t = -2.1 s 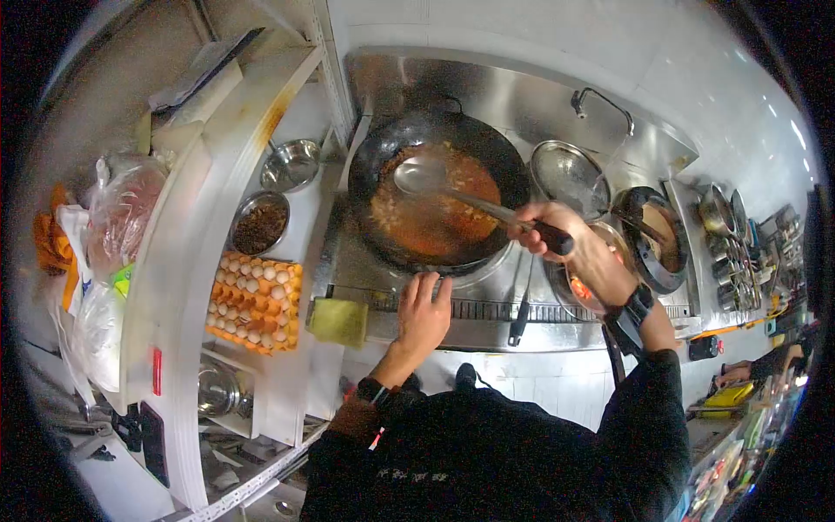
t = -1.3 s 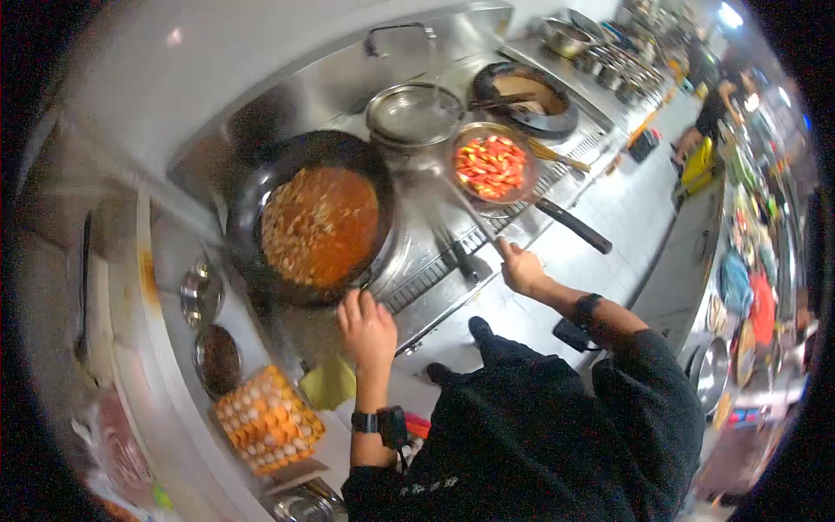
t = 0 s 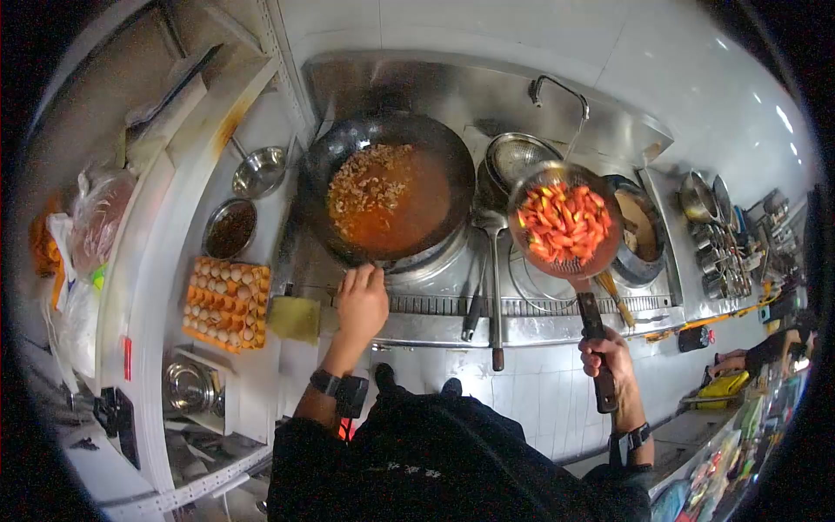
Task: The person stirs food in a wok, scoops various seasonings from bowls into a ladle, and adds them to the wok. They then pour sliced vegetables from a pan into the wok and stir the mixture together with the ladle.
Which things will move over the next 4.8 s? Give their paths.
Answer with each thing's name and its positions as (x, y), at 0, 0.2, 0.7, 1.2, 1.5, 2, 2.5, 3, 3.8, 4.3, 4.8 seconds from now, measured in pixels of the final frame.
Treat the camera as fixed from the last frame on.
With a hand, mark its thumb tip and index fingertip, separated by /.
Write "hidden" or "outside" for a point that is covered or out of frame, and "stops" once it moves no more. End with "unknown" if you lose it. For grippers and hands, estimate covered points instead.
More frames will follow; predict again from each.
long steel ladle: (496, 281) (496, 281) (496, 281) (496, 281) (496, 281) (496, 281) (496, 281) (496, 281) (496, 281) (514, 256) (545, 199)
perforated steel skimmer pan with dark handle: (566, 224) (505, 183) (481, 102) (552, 180) (537, 176) (536, 175) (538, 169) (588, 215) (563, 246) stops
sliced red vegetables: (564, 222) (498, 179) (370, 201) stops
left hand: (381, 288)/(380, 273) (377, 288)/(378, 271) (358, 316)/(361, 300) (322, 323)/(316, 302) (338, 329)/(330, 318) (377, 318)/(371, 302) (383, 308)/(383, 296) (365, 286)/(366, 260) (391, 291)/(389, 262) (387, 291)/(385, 263) (382, 294)/(383, 264)
right hand: (594, 345)/(592, 337) (542, 329)/(543, 314) (499, 235)/(506, 218) (550, 250)/(548, 256) (544, 229)/(540, 231) (593, 249)/(581, 244) (566, 251)/(564, 252) (585, 336)/(586, 330) (519, 369)/(517, 367) (508, 335)/(516, 316) (559, 218)/(557, 231)

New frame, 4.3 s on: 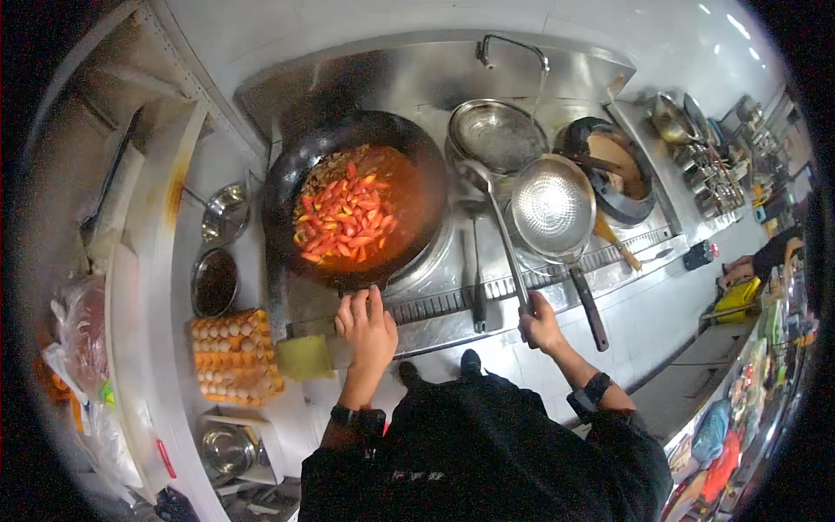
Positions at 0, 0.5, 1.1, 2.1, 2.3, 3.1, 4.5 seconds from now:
long steel ladle: (505, 235) (521, 165) (527, 151) (457, 252) (462, 244) (409, 278) (350, 189)
left hand: (386, 315)/(375, 289) (382, 321)/(373, 292) (380, 323)/(371, 299) (388, 340)/(382, 326) (390, 337)/(384, 323) (377, 339)/(371, 325) (378, 341)/(371, 328)
right hand: (520, 320)/(523, 298) (542, 184)/(543, 199) (597, 183)/(585, 193) (539, 305)/(529, 293) (545, 310)/(534, 279) (521, 338)/(498, 307) (417, 222)/(395, 194)

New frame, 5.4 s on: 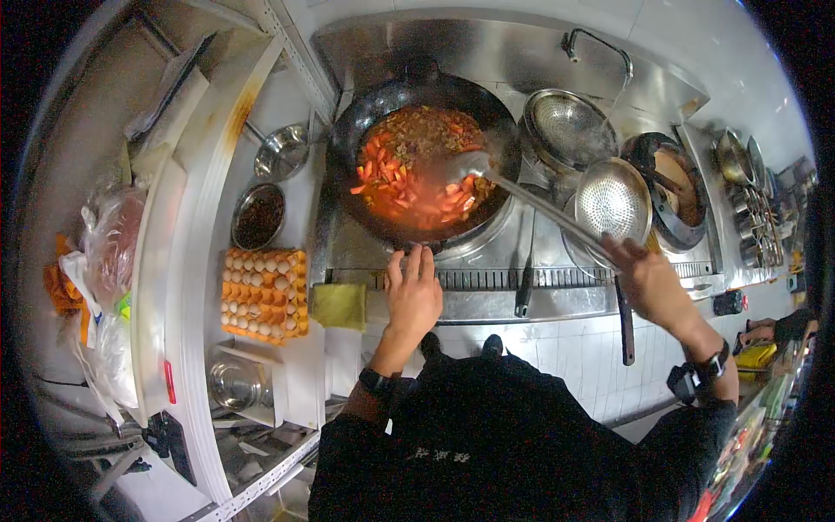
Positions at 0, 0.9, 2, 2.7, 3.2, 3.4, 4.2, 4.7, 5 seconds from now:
long steel ladle: (535, 201) (492, 190) (517, 201) (613, 162) (625, 141) (615, 138) (425, 173) (550, 160) (514, 228)
left hand: (433, 281)/(427, 249) (433, 289)/(427, 252) (433, 254)/(428, 253) (438, 277)/(432, 252) (439, 283)/(428, 252) (436, 281)/(427, 253) (426, 311)/(418, 291) (436, 309)/(429, 292) (455, 303)/(452, 285)
right hand: (632, 272)/(610, 232) (558, 254)/(545, 219) (549, 299)/(545, 275) (620, 209)/(624, 206) (665, 171)/(665, 176) (680, 185)/(672, 187) (475, 195)/(475, 205) (619, 227)/(610, 197) (612, 312)/(597, 266)

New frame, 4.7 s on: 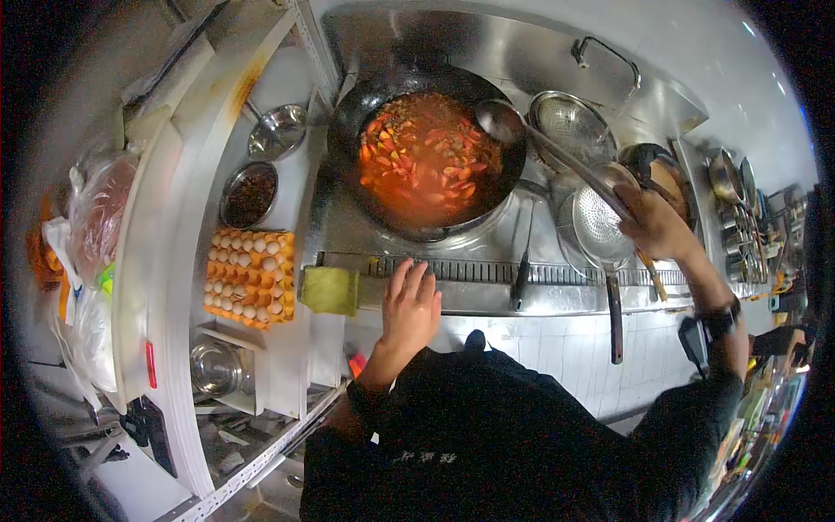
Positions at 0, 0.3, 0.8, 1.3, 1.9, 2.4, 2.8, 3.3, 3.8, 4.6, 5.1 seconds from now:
long steel ladle: (564, 157) (529, 218) (470, 233) (483, 222) (578, 254) (723, 350) (739, 316) (756, 268) (764, 264) (765, 269) (757, 269)
left hand: (439, 296)/(433, 278) (460, 291)/(458, 272) (440, 294)/(436, 277) (437, 287)/(433, 270) (532, 321)/(530, 314) (698, 400)/(699, 391) (728, 356)/(728, 353) (750, 297)/(750, 293) (764, 294)/(763, 291) stops
right hand: (625, 225)/(618, 197) (619, 305)/(607, 260) (577, 328)/(559, 281) (577, 313)/(566, 269) (572, 360)/(567, 320) (690, 420)/(700, 394) (695, 377)/(693, 371) (737, 320)/(736, 318) (762, 277)/(766, 272) (751, 276)/(749, 275) (765, 273)/(763, 274)

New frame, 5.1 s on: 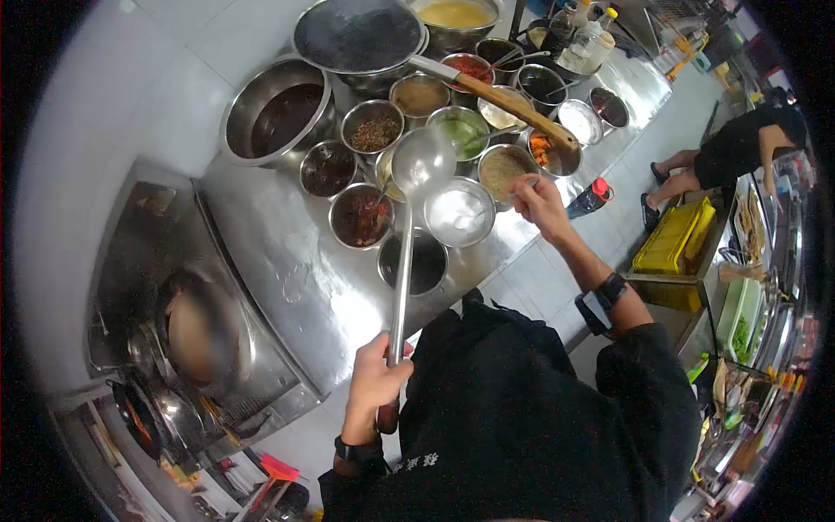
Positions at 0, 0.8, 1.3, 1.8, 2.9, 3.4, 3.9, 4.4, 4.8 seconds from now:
long steel ladle: (404, 261) (396, 255) (415, 275) (404, 266) (370, 210) (389, 197) (407, 187) (400, 195) (406, 194)
small steel seasoning spoon: (502, 187) (479, 204) (516, 162) (520, 161) (446, 109) (471, 208) stops
flat-handled steel spoon: (489, 133) (489, 133) (489, 133) (489, 133) (489, 133) (489, 133) (483, 128) (522, 157) (527, 175)
left hand: (409, 363)/(405, 352) (400, 351)/(401, 340) (395, 361)/(397, 350) (385, 355)/(388, 345) (380, 306)/(380, 296) (394, 298)/(393, 287) (416, 292)/(413, 280) stops
right hand: (518, 184)/(511, 190) (502, 195)/(498, 196) (529, 148)/(521, 155) (542, 141)/(532, 148) (465, 86)/(460, 93) (506, 169)/(508, 169) (494, 127)/(493, 127) (533, 161)/(525, 151) (551, 160)/(548, 162)

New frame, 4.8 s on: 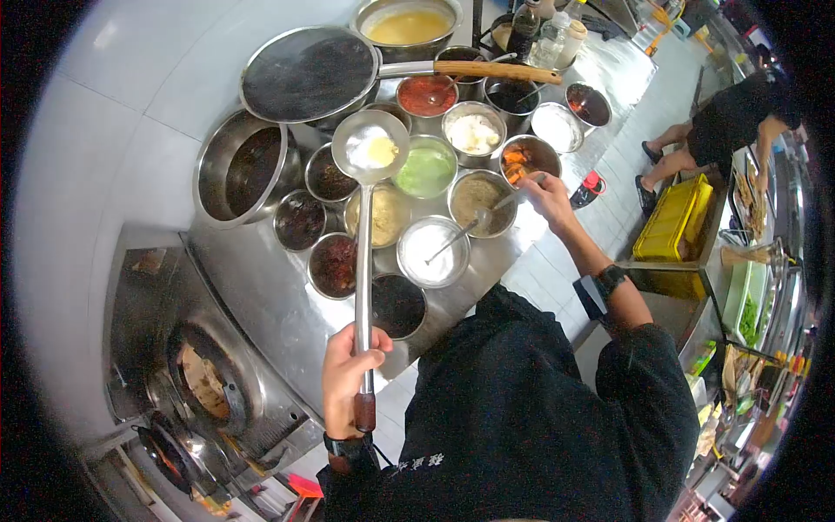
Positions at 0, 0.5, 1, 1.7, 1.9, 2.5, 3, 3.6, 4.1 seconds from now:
long steel ladle: (364, 261) (365, 266) (359, 269) (403, 245) (402, 244) (383, 243) (408, 239) (416, 240) (398, 243)
small steel seasoning spoon: (446, 244) (446, 245) (441, 237) (424, 160) (428, 155) (452, 141) (431, 149) (451, 115) (452, 135)
left hand: (381, 355)/(378, 344) (381, 359)/(376, 348) (383, 361)/(380, 351) (458, 326)/(450, 317) (449, 326)/(443, 317) (417, 324)/(412, 315) (455, 316)/(451, 306) (455, 314)/(453, 307) (436, 320)/(428, 312)
right hand: (524, 182)/(522, 183) (474, 225)/(477, 215) (462, 226)/(453, 227) (446, 153)/(438, 149) (446, 142)/(440, 141) (459, 126)/(456, 130) (445, 139)/(444, 140) (454, 88)/(452, 91) (458, 119)/(455, 124)

